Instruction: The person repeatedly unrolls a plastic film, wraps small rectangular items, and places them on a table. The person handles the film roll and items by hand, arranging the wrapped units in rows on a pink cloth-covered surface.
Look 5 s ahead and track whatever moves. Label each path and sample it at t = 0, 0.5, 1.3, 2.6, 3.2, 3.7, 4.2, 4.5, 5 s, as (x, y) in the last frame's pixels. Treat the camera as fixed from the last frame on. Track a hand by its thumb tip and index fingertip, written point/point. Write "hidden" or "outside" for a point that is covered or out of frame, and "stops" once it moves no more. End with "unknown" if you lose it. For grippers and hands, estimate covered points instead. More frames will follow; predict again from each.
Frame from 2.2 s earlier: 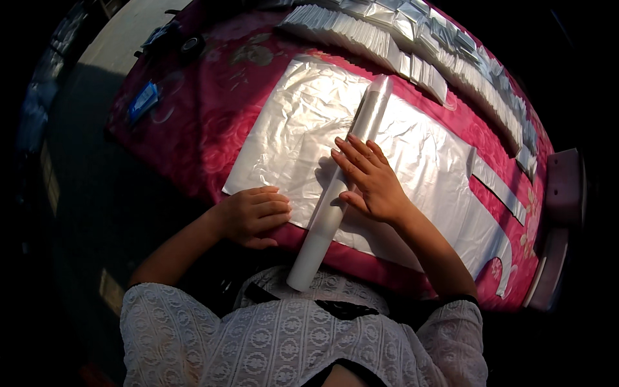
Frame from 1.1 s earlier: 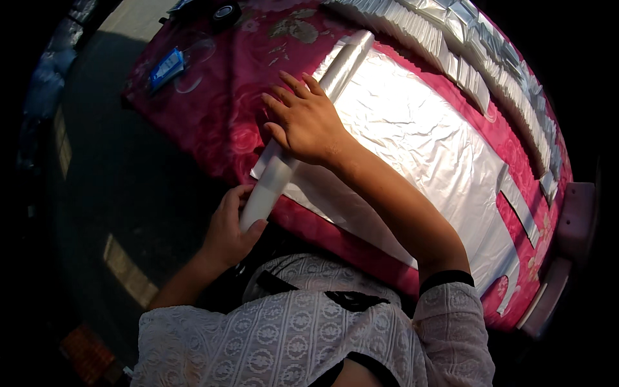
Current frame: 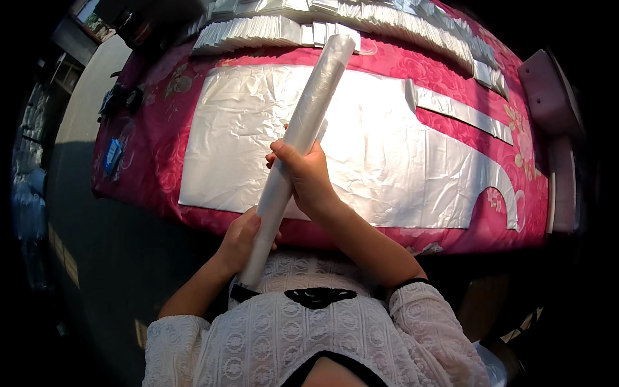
cream-white plastic tube: (290, 160) (286, 212) (259, 250) (327, 178) (347, 186) (345, 105) stops
thin white plastic apron: (304, 124) (307, 183) (375, 151) (335, 161) (339, 165) (335, 178) (336, 187) (336, 183) (339, 150)
left hand: (254, 210)/(275, 217) (262, 261)/(259, 255) (218, 291)/(230, 281) (317, 270)/(329, 223) (310, 244)/(336, 225) (317, 252)/(338, 236) (319, 242)/(330, 209) (331, 235)/(325, 178) (340, 233)/(336, 180)
right hand: (274, 144)/(285, 129) (372, 104)/(369, 101) (426, 99)/(425, 102) (349, 192)/(340, 163) (376, 197)/(364, 170) (370, 128)/(352, 104) (349, 215)/(337, 198) (353, 201)/(346, 188) (348, 177)/(355, 179)

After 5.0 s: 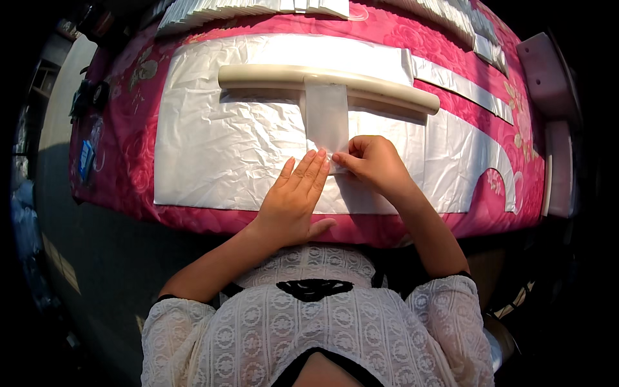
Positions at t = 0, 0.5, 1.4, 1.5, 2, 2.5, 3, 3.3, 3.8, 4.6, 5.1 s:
thin white plastic apron: (327, 128) (327, 130) (328, 129) (327, 129) (322, 154) (320, 155) (321, 156) (323, 157) (325, 183) (323, 160) (332, 156)
left hand: (332, 221)/(325, 162) (317, 182)/(324, 161) (318, 183)/(325, 163) (318, 183)/(326, 167) (308, 218)/(314, 196) (321, 248)/(328, 194) (299, 209)/(307, 193) (300, 211)/(304, 199) (299, 229)/(311, 198) (305, 175)/(290, 137) (334, 183)/(333, 131)
right hand: (338, 158)/(345, 160) (344, 163)/(331, 138) (348, 168)/(337, 139) (347, 166)/(338, 139) (341, 192)/(325, 162) (341, 156)/(333, 121) (329, 192)/(314, 159) (338, 189)/(318, 168) (338, 211)/(322, 198) (339, 164)/(343, 175) (336, 157)/(344, 172)

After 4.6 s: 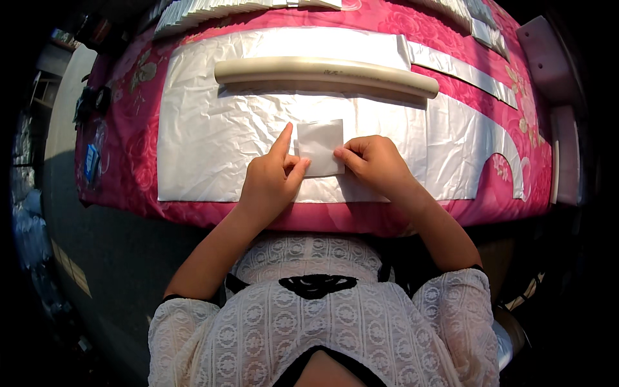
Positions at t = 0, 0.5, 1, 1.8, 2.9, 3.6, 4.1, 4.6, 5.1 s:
cream-white plastic tube: (328, 71) (328, 71) (328, 71) (328, 71) (328, 71) (346, 88) (393, 143) (408, 143) (408, 147)
thin white plastic apron: (320, 148) (330, 144) (329, 146) (278, 189) (336, 2) outside stops
thin white plastic apron: (280, 126) (280, 126) (280, 126) (280, 126) (280, 126) (280, 126) (280, 126) (399, 132) (330, 127)
left hand: (306, 166)/(289, 129) (335, 173)/(331, 120) (339, 183)/(328, 121) (266, 233)/(271, 229) (252, 197)/(249, 168) (302, 194)/(305, 152) (394, 197)/(408, 145) (413, 190)/(419, 142) (237, 148)/(243, 149)
right hand: (339, 152)/(344, 164) (337, 146)/(345, 162) (336, 163)/(348, 164) (268, 206)/(261, 162) (337, 13)/(352, 17) (394, 128)/(391, 98) (484, 153)/(488, 139) (484, 161)/(490, 160) (393, 220)/(408, 206)

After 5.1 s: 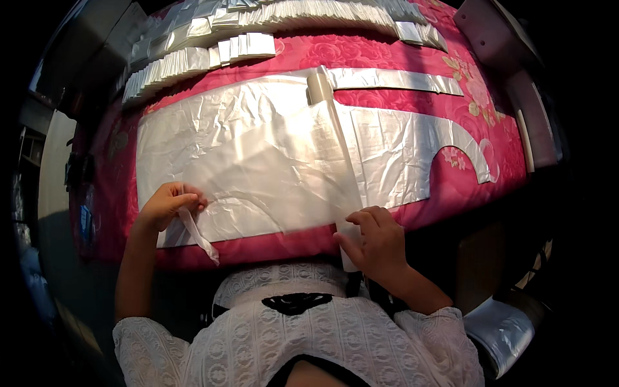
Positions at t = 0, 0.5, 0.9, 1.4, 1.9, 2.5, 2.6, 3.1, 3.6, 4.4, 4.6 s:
thin white plastic apron: (285, 164) (267, 163) (282, 161) (293, 161) (288, 157) (288, 157) (288, 157) (288, 158) (288, 150) (250, 158) (258, 158)
left hand: (200, 197)/(205, 198) (259, 210)/(257, 217) (215, 201)/(217, 207) (182, 191)/(183, 195) (171, 157)/(167, 143) (317, 183)/(312, 146) (316, 184)/(312, 146) (319, 188)/(313, 148) (327, 197)/(315, 146) (286, 121)/(297, 106) (279, 82)/(304, 92)
right hand: (340, 238)/(350, 222) (257, 213)/(267, 207) (380, 165)/(376, 174) (454, 177)/(454, 184) (341, 258)/(351, 256) (336, 231)/(356, 237) (328, 182)/(351, 199) (402, 63)/(394, 59) (371, 11)/(352, 4) (316, 170)/(311, 138) (351, 180)/(347, 150)

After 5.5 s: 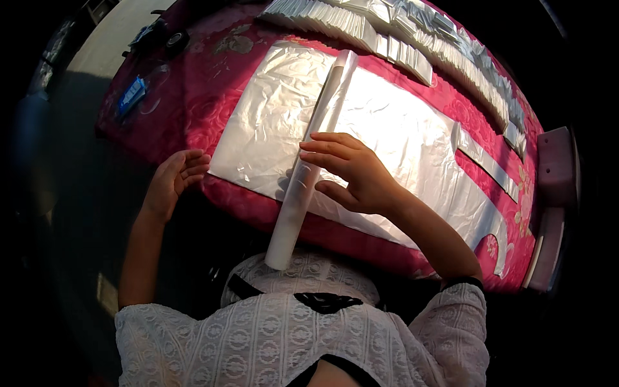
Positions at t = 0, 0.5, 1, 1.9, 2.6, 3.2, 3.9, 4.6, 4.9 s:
cream-white plastic tube: (309, 163) (246, 129) (284, 132) (341, 143) (305, 216) (278, 238) (374, 186) (403, 171) (458, 172)
thin white plastic apron: (317, 135) (254, 106) (300, 96) (364, 111) (339, 190) (401, 167) (382, 165) (363, 174) (373, 166)
left hand: (181, 149)/(201, 150) (236, 219)/(217, 183) (266, 239)/(270, 200) (311, 206)/(309, 192) (286, 264)/(282, 245) (233, 277)/(243, 261) (341, 247)/(366, 212) (344, 272)/(361, 228) (334, 260)/(364, 222)
right hand: (315, 189)/(302, 158) (217, 128)/(214, 100) (284, 85)/(295, 76) (331, 147)/(333, 134) (399, 134)/(394, 141) (455, 135)/(452, 137) (417, 118)/(416, 120) (408, 191)/(415, 164) (448, 189)/(461, 168)

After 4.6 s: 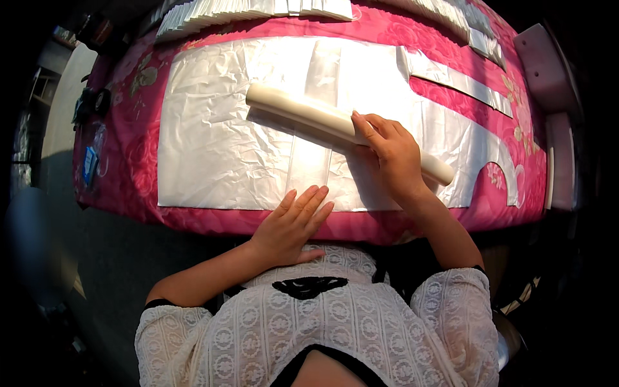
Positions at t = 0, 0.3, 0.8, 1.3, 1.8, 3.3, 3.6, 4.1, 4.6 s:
cream-white plastic tube: (350, 127) (423, 105) (332, 79) (331, 66) stops
thin white plastic apron: (312, 145) (319, 133) (317, 148) (319, 152) (320, 159) (321, 129) (318, 169) (312, 147) (312, 143)
left hand: (325, 255)/(327, 204) (308, 247)/(325, 198) (311, 232)/(333, 214) (303, 243)/(319, 233) (299, 229)/(317, 206) (304, 168)/(318, 142) (304, 202)/(315, 183) (297, 167)/(277, 127) (300, 155)/(277, 112)
right hand: (367, 146)/(360, 115) (419, 128)/(424, 99) (342, 88)/(324, 62) (336, 206)/(310, 188) (339, 200)/(326, 185) (350, 153)/(329, 134) (339, 188)/(325, 180) (332, 149)/(339, 160) (328, 140)/(338, 158)

